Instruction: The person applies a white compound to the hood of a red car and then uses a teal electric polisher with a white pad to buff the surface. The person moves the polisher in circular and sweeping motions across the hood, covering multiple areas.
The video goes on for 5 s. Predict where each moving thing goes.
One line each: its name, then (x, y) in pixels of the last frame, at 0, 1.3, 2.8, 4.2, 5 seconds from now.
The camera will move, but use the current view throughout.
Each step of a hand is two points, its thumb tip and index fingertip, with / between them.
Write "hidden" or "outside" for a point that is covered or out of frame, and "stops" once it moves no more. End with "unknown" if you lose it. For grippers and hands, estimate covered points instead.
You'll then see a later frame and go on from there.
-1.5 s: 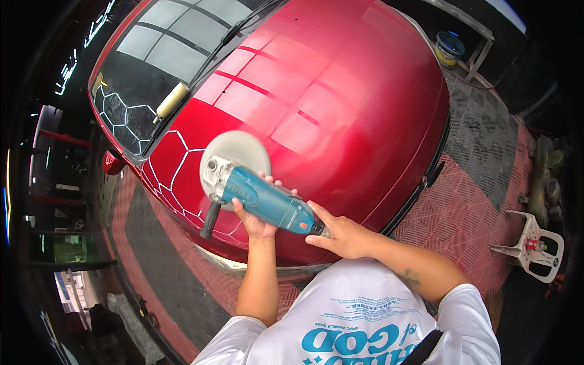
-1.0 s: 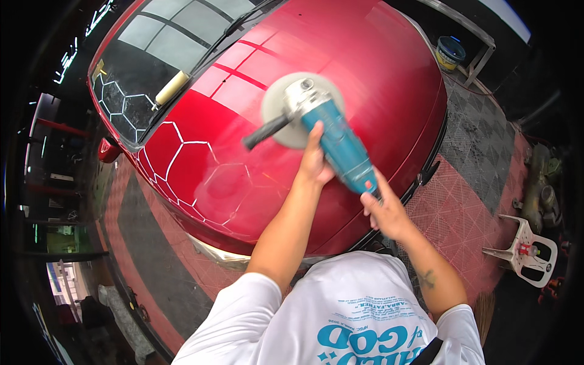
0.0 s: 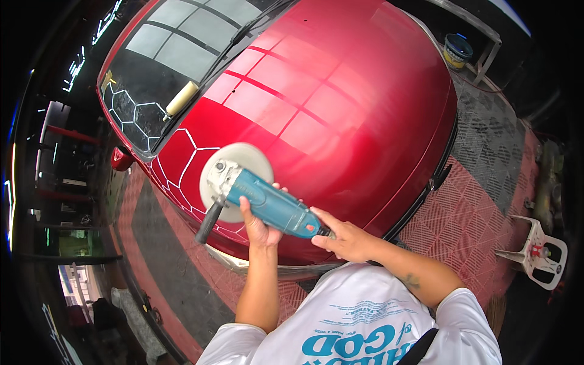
teal electric polisher with white pad: (253, 193) (261, 205) (321, 152) (349, 101) (311, 123)
left hand: (238, 198)/(268, 183) (251, 211)/(282, 197) (322, 155)/(344, 152) (353, 98)/(370, 103) (305, 123)/(333, 120)
right hand: (313, 240)/(316, 208) (330, 249)/(329, 220) (379, 219)/(385, 180) (395, 167)/(396, 156) (359, 189)/(370, 164)

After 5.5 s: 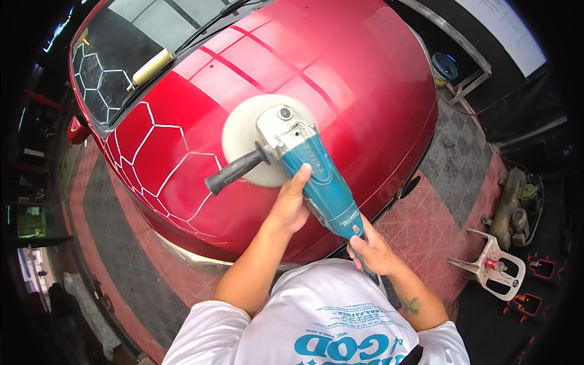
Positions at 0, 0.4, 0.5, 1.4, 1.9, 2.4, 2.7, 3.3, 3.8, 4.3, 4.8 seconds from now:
teal electric polisher with white pad: (302, 159) (241, 209) (233, 225) (326, 219) (253, 260) (380, 206) (357, 227) (315, 252) (378, 204) (348, 235) (354, 240)
left hand: (305, 163)/(323, 167) (206, 237)/(192, 228) (207, 246)/(196, 242) (297, 238)/(283, 227) (221, 277)/(213, 265) (365, 213)/(354, 202) (336, 240)/(327, 223) (297, 280)/(289, 262) (370, 222)/(365, 203) (339, 263)/(329, 244) (345, 271)/(336, 258)
right hand: (347, 239)/(348, 208) (307, 270)/(308, 228) (299, 276)/(299, 235) (370, 267)/(369, 247) (300, 304)/(310, 275) (375, 261)/(381, 248) (361, 275)/(369, 261) (321, 287)/(328, 276) (364, 252)/(370, 247) (367, 270)/(370, 257) (378, 274)/(379, 262)

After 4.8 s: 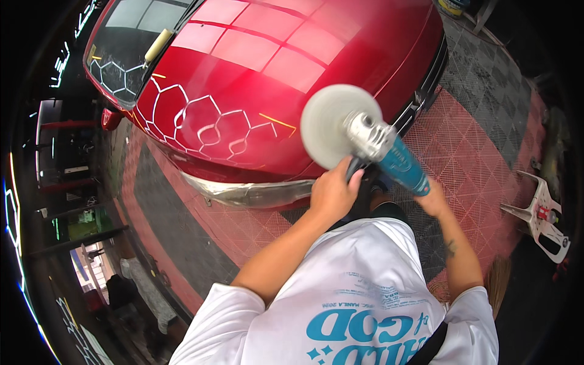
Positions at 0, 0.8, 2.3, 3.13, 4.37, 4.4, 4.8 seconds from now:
teal electric polisher with white pad: (374, 144) (285, 198) (224, 188) (202, 188) (236, 178) (232, 176) (188, 161)
left hand: (361, 172)/(351, 159) (268, 224)/(255, 214) (192, 204)/(196, 191) (177, 203)/(178, 190) (201, 187)/(204, 174) (198, 186)/(202, 173) (167, 173)/(170, 162)
right hand: (413, 193)/(414, 179) (336, 225)/(338, 206) (261, 244)/(273, 219) (241, 247)/(251, 220) (268, 248)/(283, 228) (265, 246)/(280, 226) (220, 217)/(237, 196)

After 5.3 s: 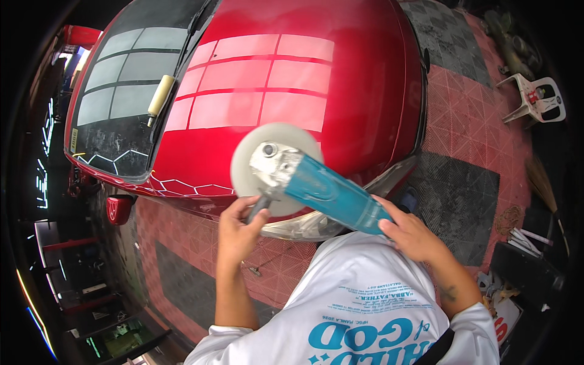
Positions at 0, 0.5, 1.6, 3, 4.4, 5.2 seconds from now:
teal electric polisher with white pad: (299, 178) (329, 169) (386, 177) (357, 182) (305, 206) (390, 77)
left hand: (265, 210)/(262, 199) (290, 191)/(286, 179) (364, 201)/(356, 186) (323, 205)/(317, 191) (274, 242)/(270, 229) (365, 82)/(354, 81)
right hand: (381, 222)/(377, 198) (404, 222)/(392, 204) (430, 244)/(437, 218) (414, 249)/(421, 222) (377, 261)/(383, 225) (443, 133)/(439, 122)

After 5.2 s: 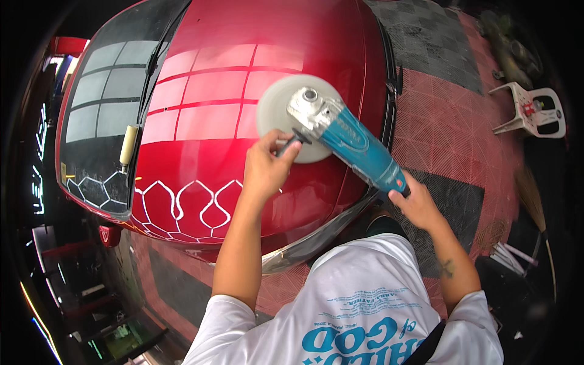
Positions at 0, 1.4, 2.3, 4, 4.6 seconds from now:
teal electric polisher with white pad: (331, 130) (267, 202) (300, 138) (315, 172) (298, 178)
left hand: (298, 144)/(289, 139) (239, 224)/(237, 222) (266, 161)/(258, 164) (295, 202)/(286, 196) (275, 210)/(266, 203)
right hand: (389, 192)/(393, 172) (343, 249)/(345, 215) (371, 194)/(372, 173) (390, 213)/(392, 188) (369, 222)/(374, 194)

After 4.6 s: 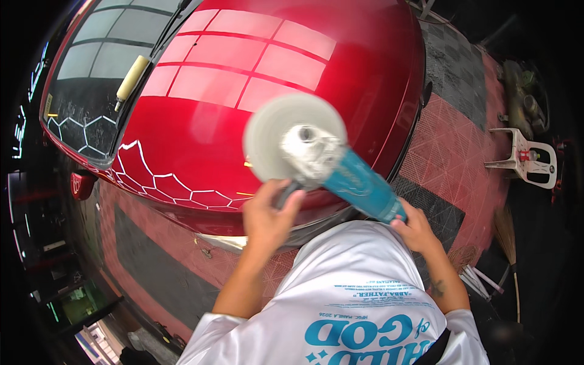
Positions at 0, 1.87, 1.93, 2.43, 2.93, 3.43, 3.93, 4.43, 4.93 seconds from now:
teal electric polisher with white pad: (327, 162) (278, 158) (295, 142) (334, 93) (310, 139) (278, 190) (326, 118) (319, 139) (305, 160)
left hand: (298, 191)/(287, 182) (249, 184)/(242, 179) (265, 166)/(256, 161) (293, 103)/(280, 106) (273, 161)/(261, 158) (246, 221)/(240, 219) (287, 139)/(276, 136) (282, 162)/(270, 160) (271, 187)/(261, 184)
right hand: (387, 222)/(390, 196) (361, 218)/(366, 175) (373, 209)/(379, 167) (393, 170)/(393, 145) (377, 210)/(380, 176) (359, 238)/(358, 200) (395, 188)/(396, 156) (385, 208)/(386, 175) (375, 226)/(378, 190)

